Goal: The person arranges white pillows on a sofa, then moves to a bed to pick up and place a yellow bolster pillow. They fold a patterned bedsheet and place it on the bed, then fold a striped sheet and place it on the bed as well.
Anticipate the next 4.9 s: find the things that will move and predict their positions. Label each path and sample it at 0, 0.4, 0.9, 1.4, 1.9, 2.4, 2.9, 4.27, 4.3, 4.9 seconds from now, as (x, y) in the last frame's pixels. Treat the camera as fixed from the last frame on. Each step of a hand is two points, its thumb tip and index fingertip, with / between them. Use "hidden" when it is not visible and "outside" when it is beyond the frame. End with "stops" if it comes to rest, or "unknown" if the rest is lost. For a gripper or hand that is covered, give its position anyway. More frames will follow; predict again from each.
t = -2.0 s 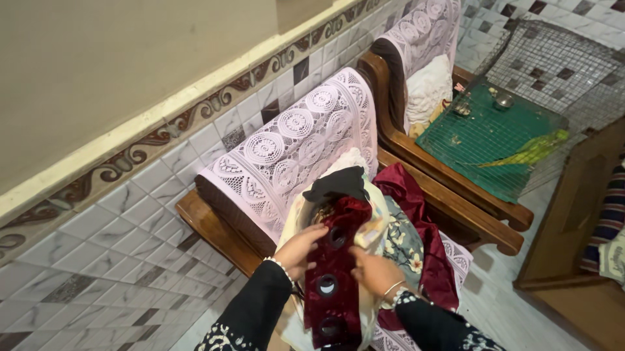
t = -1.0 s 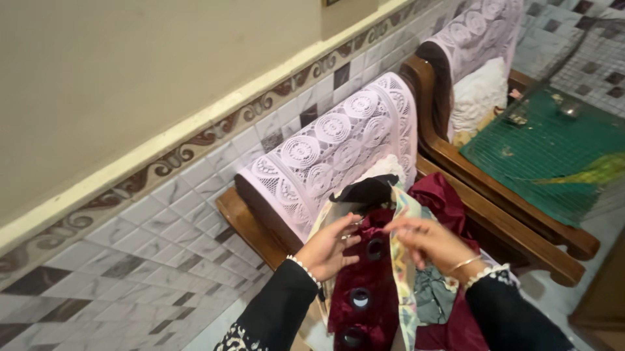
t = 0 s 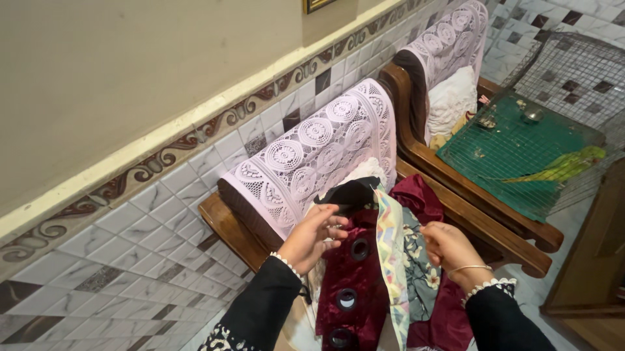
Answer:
left hand: (328, 208)/(335, 209) (316, 202)/(337, 205) (315, 199)/(325, 201) (318, 203)/(335, 209) (306, 201)/(319, 213) (299, 203)/(312, 211) (300, 226)/(309, 231) (252, 259)/(258, 264) (253, 259)/(258, 264) (273, 247)/(280, 252)
right hand: (423, 227)/(433, 238) (430, 223)/(430, 231) (430, 224)/(430, 230) (407, 248)/(404, 252) (408, 259)/(406, 260) (400, 237)/(396, 241) (409, 215)/(407, 219) (398, 222)/(395, 227) (399, 222)/(396, 227) (419, 218)/(415, 224)

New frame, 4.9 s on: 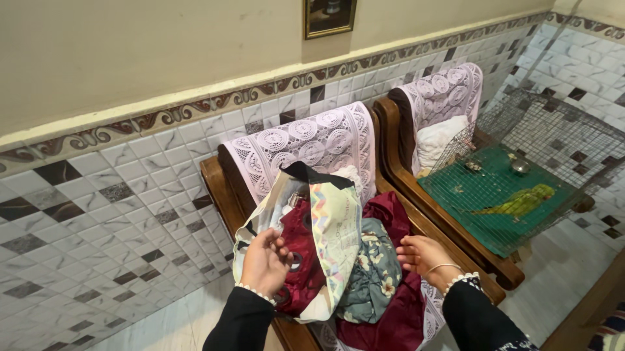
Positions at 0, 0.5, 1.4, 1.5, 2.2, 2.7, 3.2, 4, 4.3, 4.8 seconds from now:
left hand: (269, 230)/(274, 236) (293, 205)/(296, 212) (404, 238)/(407, 245) (435, 245)/(439, 253) (617, 246)/(618, 253) outside outside outside outside outside
right hand: (407, 237)/(403, 243) (449, 245)/(443, 250) (571, 338)/(563, 340) outside outside outside outside outside outside outside

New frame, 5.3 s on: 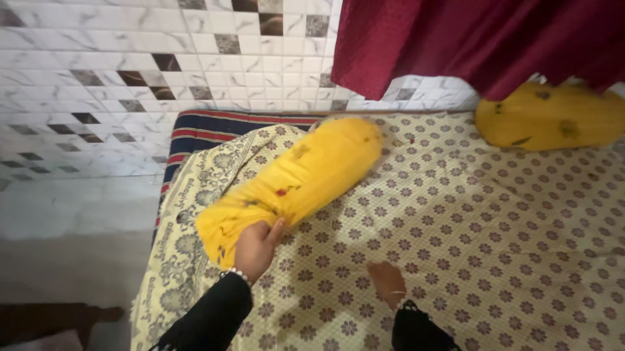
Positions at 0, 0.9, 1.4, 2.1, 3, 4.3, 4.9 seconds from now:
yellow floral bolster pillow: (291, 187) outside outside outside outside outside outside
left hand: (281, 221)/(270, 242) outside outside outside outside unknown
right hand: (368, 263)/(376, 268) outside (299, 268)/(315, 245) (302, 274)/(315, 263) outside/(276, 319) outside outside

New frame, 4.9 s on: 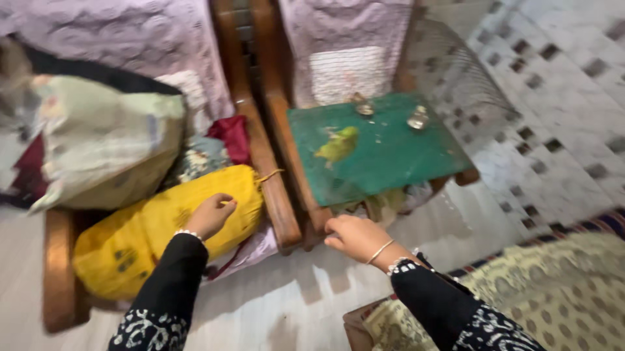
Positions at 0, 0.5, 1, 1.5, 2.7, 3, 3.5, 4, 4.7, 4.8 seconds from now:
left hand: (234, 205)/(230, 201) (442, 253)/(435, 251) outside outside outside outside outside outside outside outside
right hand: (329, 243)/(333, 234) (574, 349)/(574, 342) outside outside outside outside outside outside outside outside

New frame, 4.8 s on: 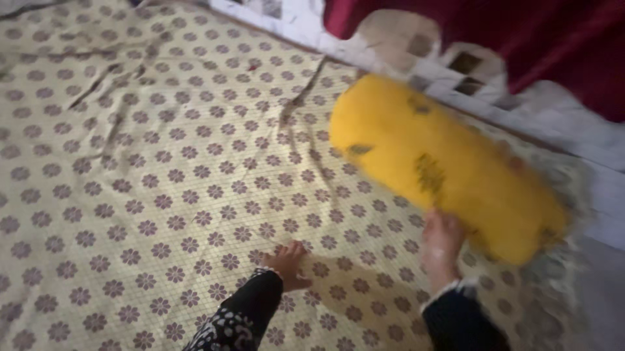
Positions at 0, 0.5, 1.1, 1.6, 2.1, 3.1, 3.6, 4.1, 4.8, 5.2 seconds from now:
yellow floral bolster pillow: (447, 168) outside outside outside outside outside outside outside outside outside
left hand: (310, 284)/(300, 245) (244, 322)/(242, 307) outside outside/(270, 339) outside/(309, 306) (292, 286)/(294, 272) (280, 292)/(286, 279) (308, 343)/(294, 303) (294, 336)/(290, 332) outside
right hand: (435, 214)/(430, 227) outside outside outside outside outside outside outside outside outside

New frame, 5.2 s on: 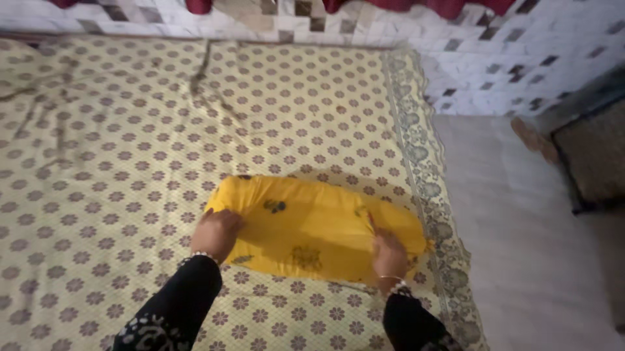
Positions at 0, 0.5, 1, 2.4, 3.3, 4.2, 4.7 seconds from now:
yellow floral bolster pillow: (314, 229) (223, 309) outside hidden hidden outside hidden
left hand: (240, 223)/(239, 223) (79, 281)/(79, 285) outside unknown
right hand: (377, 242)/(375, 224) (313, 244)/(314, 241) outside unknown

